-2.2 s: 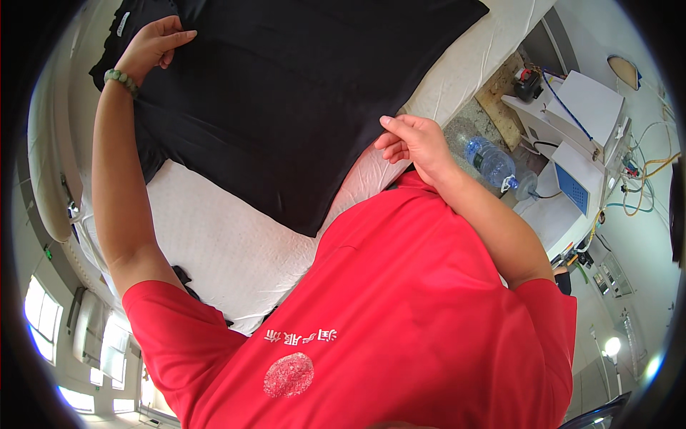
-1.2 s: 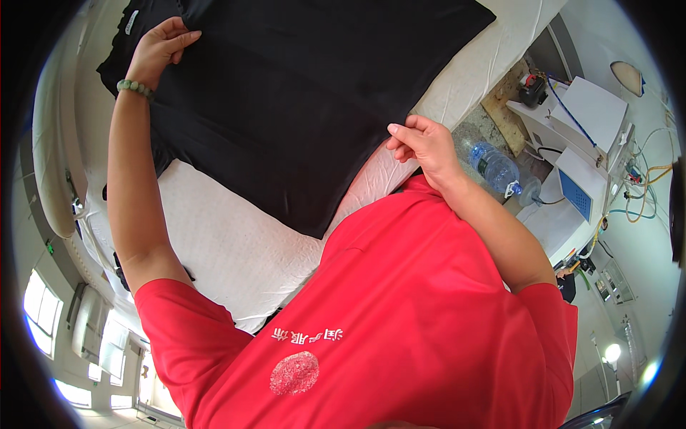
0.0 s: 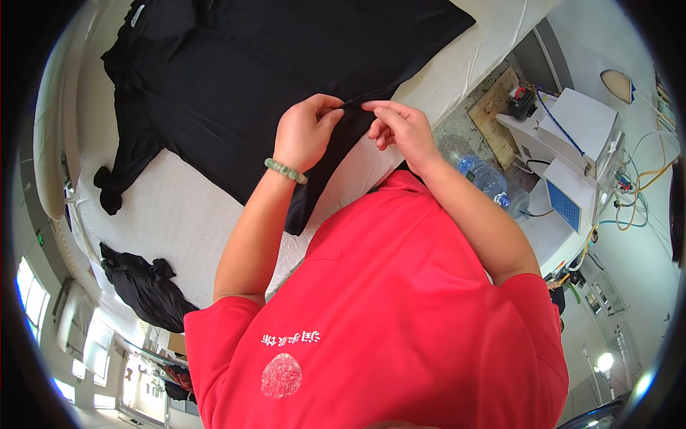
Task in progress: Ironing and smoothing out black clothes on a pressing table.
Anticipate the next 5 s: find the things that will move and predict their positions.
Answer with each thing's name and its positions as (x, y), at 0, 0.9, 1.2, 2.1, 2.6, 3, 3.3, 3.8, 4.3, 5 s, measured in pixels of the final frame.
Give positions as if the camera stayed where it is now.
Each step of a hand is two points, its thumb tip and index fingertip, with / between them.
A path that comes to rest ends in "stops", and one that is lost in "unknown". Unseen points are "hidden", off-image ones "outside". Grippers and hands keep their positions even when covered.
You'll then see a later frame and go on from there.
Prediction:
black long-sleeved V-neck shirt: (263, 66) (263, 75) (270, 70) (269, 73) (261, 70) (249, 59) (249, 51) (236, 46) (234, 49) (250, 49)
left hand: (337, 112)/(336, 105) (181, 33)/(176, 26) (197, 28)/(189, 17) (348, 174)/(351, 152) (310, 158)/(302, 137) (197, 128)/(174, 118) (150, 64)/(144, 48) (146, 40)/(140, 36) (150, 30)/outside (143, 38)/(166, 0)
right hand: (380, 108)/(364, 109) (367, 121)/(372, 136) (368, 124)/(372, 140) (373, 137)/(379, 129) (368, 129)/(362, 112) (275, 25)/(253, 8) outside outside (188, 16)/(163, 3) unknown

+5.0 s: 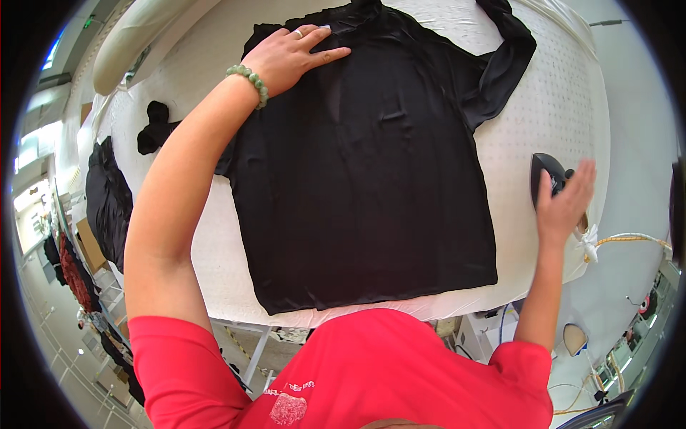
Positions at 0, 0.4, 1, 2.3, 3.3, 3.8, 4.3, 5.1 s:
steam iron with wooden handle: (551, 188) (554, 191) (358, 112) (387, 216) (378, 152) (363, 92) (381, 255) (364, 180)
left hand: (300, 55)/(348, 46) (303, 50)/(348, 43) (307, 50)/(347, 40) (308, 54)/(307, 41) (312, 49)/(301, 44) (315, 55)/(332, 42) (310, 53)/(339, 45) (287, 179)/(297, 150)
right hand: (543, 170)/(576, 152) (560, 189)/(571, 183) (365, 106)/(382, 84) (398, 247)/(409, 200) (384, 146)/(409, 132) (363, 85)/(389, 82) (391, 288)/(399, 244) (356, 189)/(387, 171)

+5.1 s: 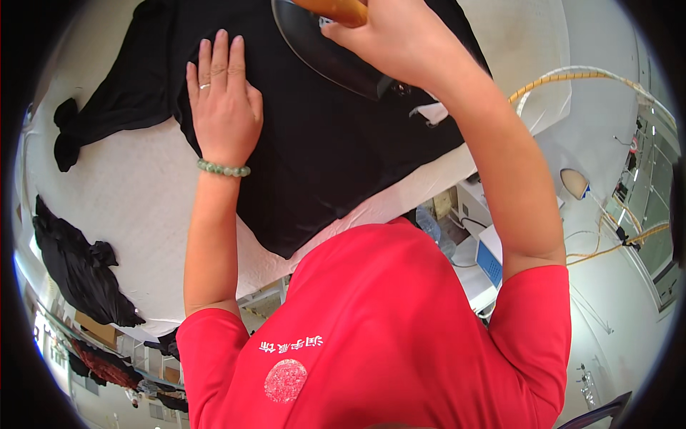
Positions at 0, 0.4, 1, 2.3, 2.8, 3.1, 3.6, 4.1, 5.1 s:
black long-sleeved V-neck shirt: (316, 75) (316, 75) (316, 75) (316, 75) (308, 53) (318, 77) (327, 84) (330, 84) (322, 83)
steam iron with wooden handle: (338, 38) (412, 186) (387, 120) (422, 172) (393, 153) (404, 161) (406, 171) (356, 205) (362, 210)
left hand: (239, 81)/(240, 38) (283, 120)/(291, 79) (374, 209)/(380, 188) (434, 300)/(437, 285) (282, 233)/(268, 244) (286, 240)/(280, 247) (275, 249)/(269, 250) (274, 251)/(269, 253) (277, 244)/(282, 244)
right hand: (337, 43)/(362, 20) (435, 208)/(426, 166) (404, 120)/(415, 86) (425, 175)/(435, 149) (409, 155)/(412, 120) (422, 167)/(420, 136) (424, 180)/(419, 149) (377, 218)/(366, 184) (368, 232)/(370, 183)

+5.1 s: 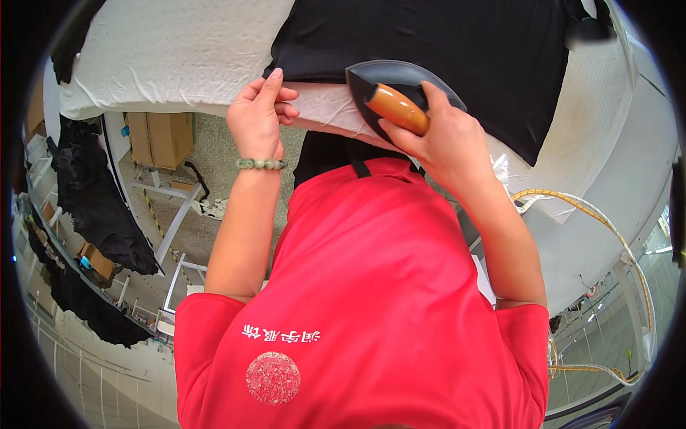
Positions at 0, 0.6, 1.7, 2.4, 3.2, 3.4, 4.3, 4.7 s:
black long-sleeved V-neck shirt: (429, 21) (436, 27) (426, 34) (431, 36) (431, 36) (431, 36) (451, 47) (447, 44)
steam iron with wooden handle: (402, 103) (336, 88) (463, 122) (496, 137) (559, 175) (551, 173) (524, 174) (534, 178)
left hand: (277, 70)/(277, 82) (272, 71)/(262, 79) (269, 72)/(259, 80) (353, 78)/(348, 73) (467, 136)/(451, 115) (446, 113)/(431, 109) (445, 105)/(433, 110) (441, 88)/(434, 101)
right hand: (390, 126)/(427, 89) (315, 125)/(356, 97) (461, 133)/(488, 114) (490, 157)/(510, 137) (560, 173)/(563, 167) (553, 175)/(564, 163) (526, 178)/(538, 166) (534, 179)/(545, 170)

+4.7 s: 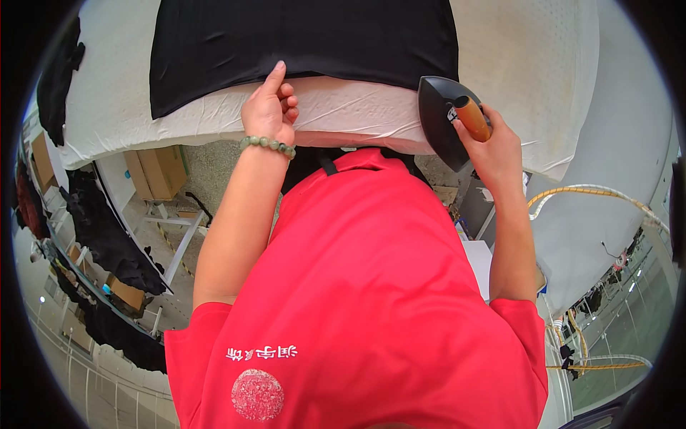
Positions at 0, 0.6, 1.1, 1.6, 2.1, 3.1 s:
black long-sleeved V-neck shirt: (305, 19) (307, 23) (311, 17) (302, 18) (299, 11) outside
steam iron with wooden handle: (454, 120) (369, 92) (324, 84) (405, 106) (506, 75) (510, 75)
left hand: (276, 66)/(277, 81) (274, 73)/(269, 84) (270, 75)/(263, 85) (261, 77)/(254, 88) (268, 91)/(262, 97) (177, 110)/(167, 106)
right hand: (458, 121)/(481, 107) (375, 106)/(395, 78) (324, 111)/(344, 90) (416, 127)/(428, 102) (521, 67)/(537, 63) (432, 78)/(442, 63)

